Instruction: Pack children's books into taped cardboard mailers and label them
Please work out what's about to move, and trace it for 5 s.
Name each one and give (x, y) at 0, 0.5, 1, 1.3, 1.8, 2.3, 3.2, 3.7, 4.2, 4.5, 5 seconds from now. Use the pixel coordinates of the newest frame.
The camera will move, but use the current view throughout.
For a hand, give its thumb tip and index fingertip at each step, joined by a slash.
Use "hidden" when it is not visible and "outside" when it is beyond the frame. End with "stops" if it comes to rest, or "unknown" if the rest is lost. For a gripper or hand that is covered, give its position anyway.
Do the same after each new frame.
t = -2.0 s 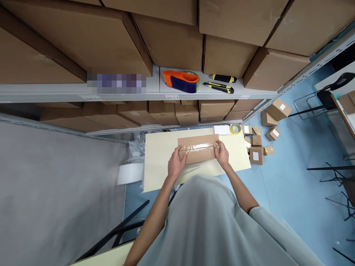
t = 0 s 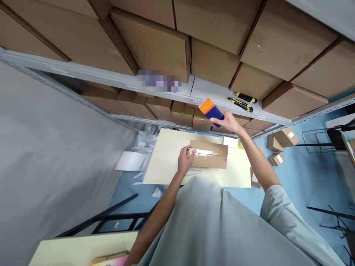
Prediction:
orange and blue tape dispenser: (212, 112) (215, 155) (215, 155) (215, 155) (216, 155) (216, 155) (212, 160) (212, 167) (216, 161) (209, 152) (207, 150)
left hand: (194, 151)/(192, 147) (193, 151)/(191, 147) (192, 150)/(193, 150) (195, 152)/(196, 152) (205, 150)/(206, 152) (207, 152)/(206, 153) (201, 156)/(202, 155) (185, 160)/(190, 159) (176, 154)/(180, 153) (177, 150)/(180, 149) (179, 151)/(181, 151)
right hand: (209, 118)/(212, 120) (216, 162)/(218, 162) (217, 162)/(218, 160) (217, 162)/(219, 160) (218, 161)/(220, 160) (217, 162)/(220, 161) (211, 169)/(217, 166) (209, 178)/(218, 175) (212, 171)/(224, 171) (205, 162)/(217, 159) (203, 158)/(215, 156)

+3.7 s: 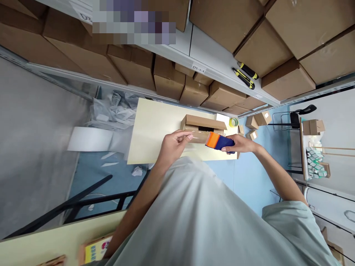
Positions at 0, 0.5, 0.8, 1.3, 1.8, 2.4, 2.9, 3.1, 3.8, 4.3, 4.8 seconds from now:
orange and blue tape dispenser: (220, 143) (225, 137) (217, 128) (211, 126) (207, 128) (207, 129) (207, 130) (207, 129) (210, 130) (215, 132) (241, 134)
left hand: (195, 136)/(196, 135) (182, 130)/(182, 129) (178, 125)/(177, 125) (176, 127)/(177, 127) (178, 128)/(178, 128) (183, 128)/(182, 128) (184, 126)/(181, 128) (185, 126)/(182, 128) (204, 145)/(194, 125) stops
right hand: (221, 153)/(225, 150) (226, 146)/(232, 146) (217, 137)/(225, 135) (210, 135)/(218, 133) (206, 135)/(215, 133) (204, 138)/(214, 135) (204, 137)/(213, 135) (204, 137)/(212, 135) (204, 139)/(211, 136) (209, 140)/(216, 137) (238, 139)/(242, 139)

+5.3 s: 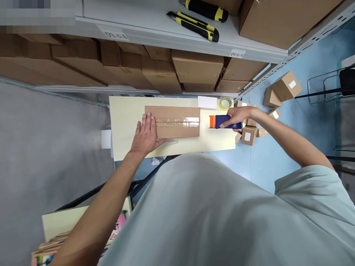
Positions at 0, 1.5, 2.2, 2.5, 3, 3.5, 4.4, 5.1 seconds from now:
brown cardboard mailer box: (172, 122) (173, 124) (171, 124) (164, 123) (171, 122) (172, 121) stops
orange and blue tape dispenser: (225, 122) (198, 79) outside outside stops
left hand: (173, 139)/(155, 115) (169, 139)/(154, 117) (162, 134)/(153, 117) (140, 129)/(148, 126) (181, 135)/(181, 123) (194, 139)/(195, 123) (164, 118)/(139, 111) (151, 117)/(150, 110)
right hand: (220, 129)/(230, 126) (193, 87)/(208, 86) outside (155, 69)/(163, 64) (193, 128)/(202, 121) (196, 123)/(203, 116) (174, 117)/(195, 108) (189, 118)/(204, 112)

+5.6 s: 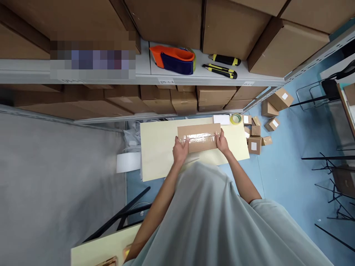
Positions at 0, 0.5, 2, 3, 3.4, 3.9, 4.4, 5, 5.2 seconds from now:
left hand: (187, 138)/(176, 135) (181, 144)/(180, 140) (179, 138)/(175, 134) (179, 140)/(174, 136) (179, 140)/(173, 135) (179, 139)/(174, 135) (199, 131)/(197, 123) (223, 124)/(222, 124) (222, 123)/(222, 124)
right hand: (215, 133)/(219, 128) (216, 144)/(222, 135) (217, 132)/(214, 133) (216, 132)/(215, 134) (217, 132)/(214, 133) (216, 133)/(214, 134) (229, 128)/(227, 128) stops

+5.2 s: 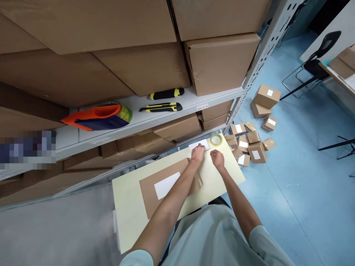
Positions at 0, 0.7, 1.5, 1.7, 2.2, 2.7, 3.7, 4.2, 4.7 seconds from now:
white shipping label: (199, 146) (201, 145) (181, 152) (181, 152) (181, 152) (174, 152) (168, 212) (179, 220) (178, 221)
left hand: (202, 151)/(203, 150) (197, 147)/(197, 147) (176, 158)/(175, 158) (175, 159)/(175, 161) (174, 159)/(174, 160) (165, 159)/(166, 161) (149, 247)/(155, 241) (146, 261)/(156, 246) outside/(149, 264)
right hand: (212, 154)/(210, 154) (205, 149)/(203, 149) (195, 154)/(196, 152) (195, 154)/(196, 151) (195, 154)/(196, 152) (194, 154)/(196, 151) (183, 189)/(187, 193) (195, 218)/(204, 210) (195, 214)/(204, 208)

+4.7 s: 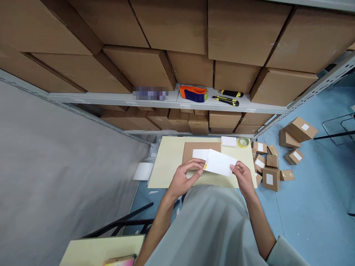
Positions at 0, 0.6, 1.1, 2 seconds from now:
left hand: (202, 169)/(202, 172) (206, 169)/(206, 173) (208, 169)/(208, 174) (213, 174)/(214, 178)
right hand: (231, 165)/(233, 169) (233, 164)/(235, 168) (235, 164)/(236, 168) (215, 175)/(214, 177)

